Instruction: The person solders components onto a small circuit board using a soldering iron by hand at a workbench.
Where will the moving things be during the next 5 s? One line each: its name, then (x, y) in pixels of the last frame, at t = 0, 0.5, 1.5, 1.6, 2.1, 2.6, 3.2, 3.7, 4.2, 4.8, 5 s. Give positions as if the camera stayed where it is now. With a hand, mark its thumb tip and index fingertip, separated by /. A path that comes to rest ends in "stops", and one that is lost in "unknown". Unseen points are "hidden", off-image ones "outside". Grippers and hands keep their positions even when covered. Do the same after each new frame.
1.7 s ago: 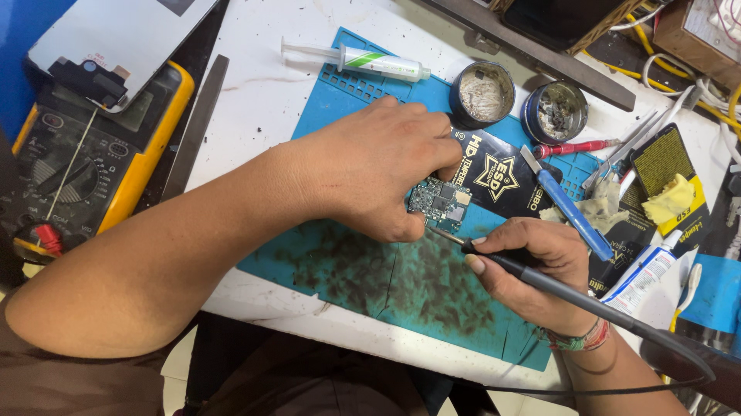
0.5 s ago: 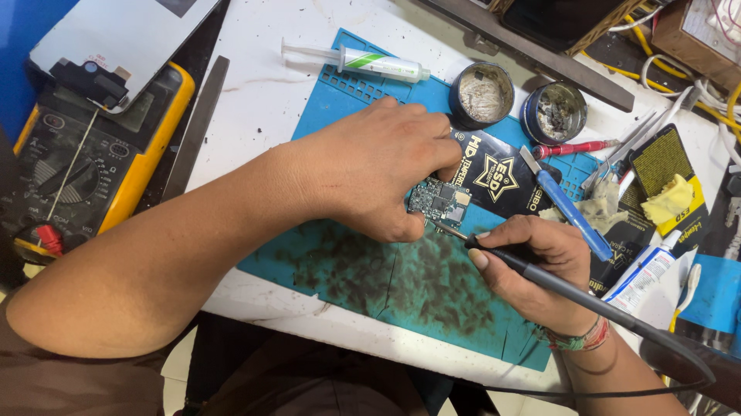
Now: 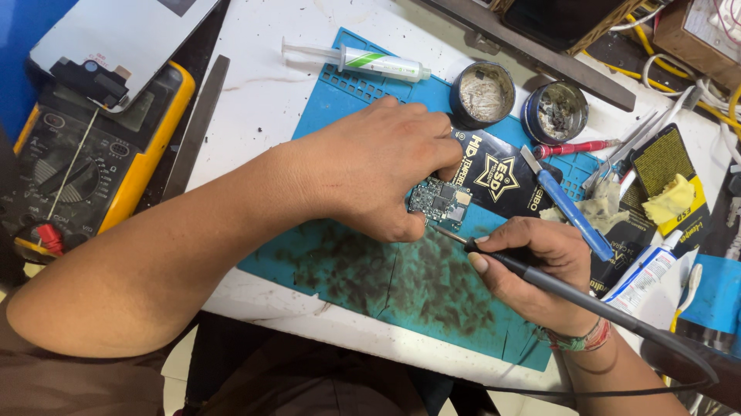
left hand: (412, 223)/(429, 180) (412, 225)/(431, 179) (412, 219)/(444, 188) stops

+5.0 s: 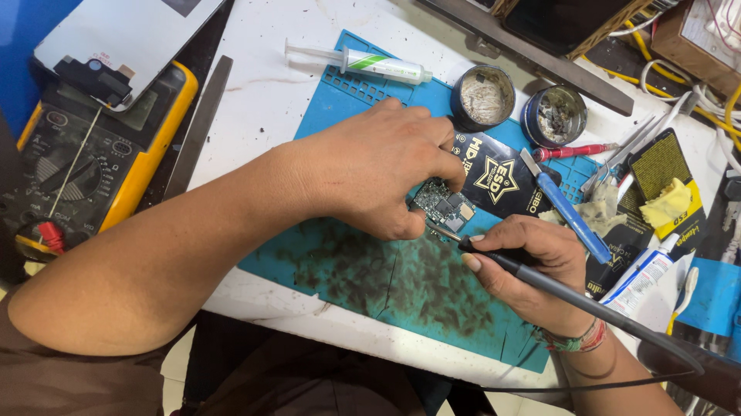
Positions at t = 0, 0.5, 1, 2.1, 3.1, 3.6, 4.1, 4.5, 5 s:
small green circuit board: (442, 207) (443, 207) (444, 207) (444, 208) (422, 197) (406, 193) (395, 213) (410, 214) (416, 228)
black corded soldering iron: (552, 287) (553, 287) (555, 285) (557, 288) (545, 256) (541, 242) (524, 256) (532, 266) (541, 258)
left hand: (414, 223)/(444, 188) (413, 224)/(443, 188) (414, 224)/(444, 189) (415, 225)/(446, 190) (391, 142)/(424, 128) (415, 225)/(378, 172) (366, 233)/(397, 185) (388, 247)/(394, 187) (381, 247)/(412, 194)
right hand: (471, 260)/(479, 247) (472, 259)/(479, 246) (473, 256)/(480, 243) (475, 259)/(482, 246) (474, 227)/(482, 227) (480, 214)/(484, 212) (453, 227)/(462, 229) (464, 240)/(470, 239) (479, 234)/(484, 229)

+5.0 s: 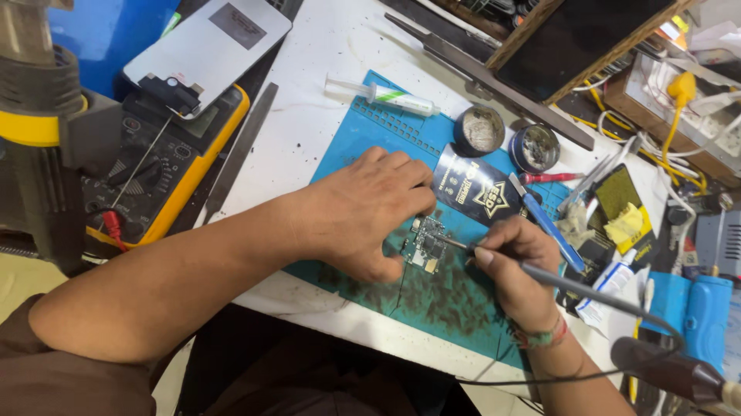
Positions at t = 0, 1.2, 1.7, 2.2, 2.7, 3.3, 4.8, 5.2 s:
black corded soldering iron: (544, 276) (535, 295) (537, 295) (536, 297) (535, 297) (536, 297) (529, 294) (530, 297)
right hand: (484, 252)/(489, 248) (461, 264)/(470, 257) (462, 263)/(471, 258) (461, 263)/(470, 258) (459, 263)/(470, 257) (459, 264)/(470, 259) (455, 265)/(464, 256) (455, 265)/(464, 256)

